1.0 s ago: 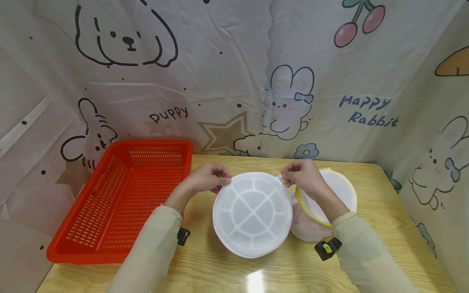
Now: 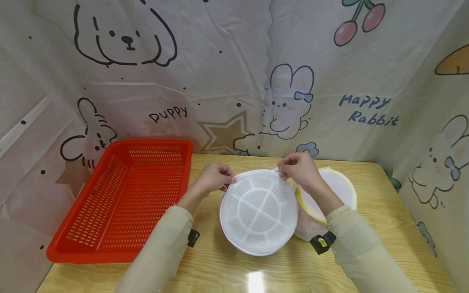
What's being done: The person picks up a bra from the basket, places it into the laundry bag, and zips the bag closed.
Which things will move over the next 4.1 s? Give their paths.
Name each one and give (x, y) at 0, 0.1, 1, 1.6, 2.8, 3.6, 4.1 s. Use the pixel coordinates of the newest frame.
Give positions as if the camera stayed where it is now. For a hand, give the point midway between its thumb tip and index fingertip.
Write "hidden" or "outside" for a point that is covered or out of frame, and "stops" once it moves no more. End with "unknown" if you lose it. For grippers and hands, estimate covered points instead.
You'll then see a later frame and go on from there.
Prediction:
white mesh laundry bag: (259, 212) (258, 211) (258, 202) (253, 204) (258, 206) (258, 206) (255, 201)
right hand: (273, 166) (275, 167) (283, 165) (278, 165) (279, 166) (279, 168) (277, 170)

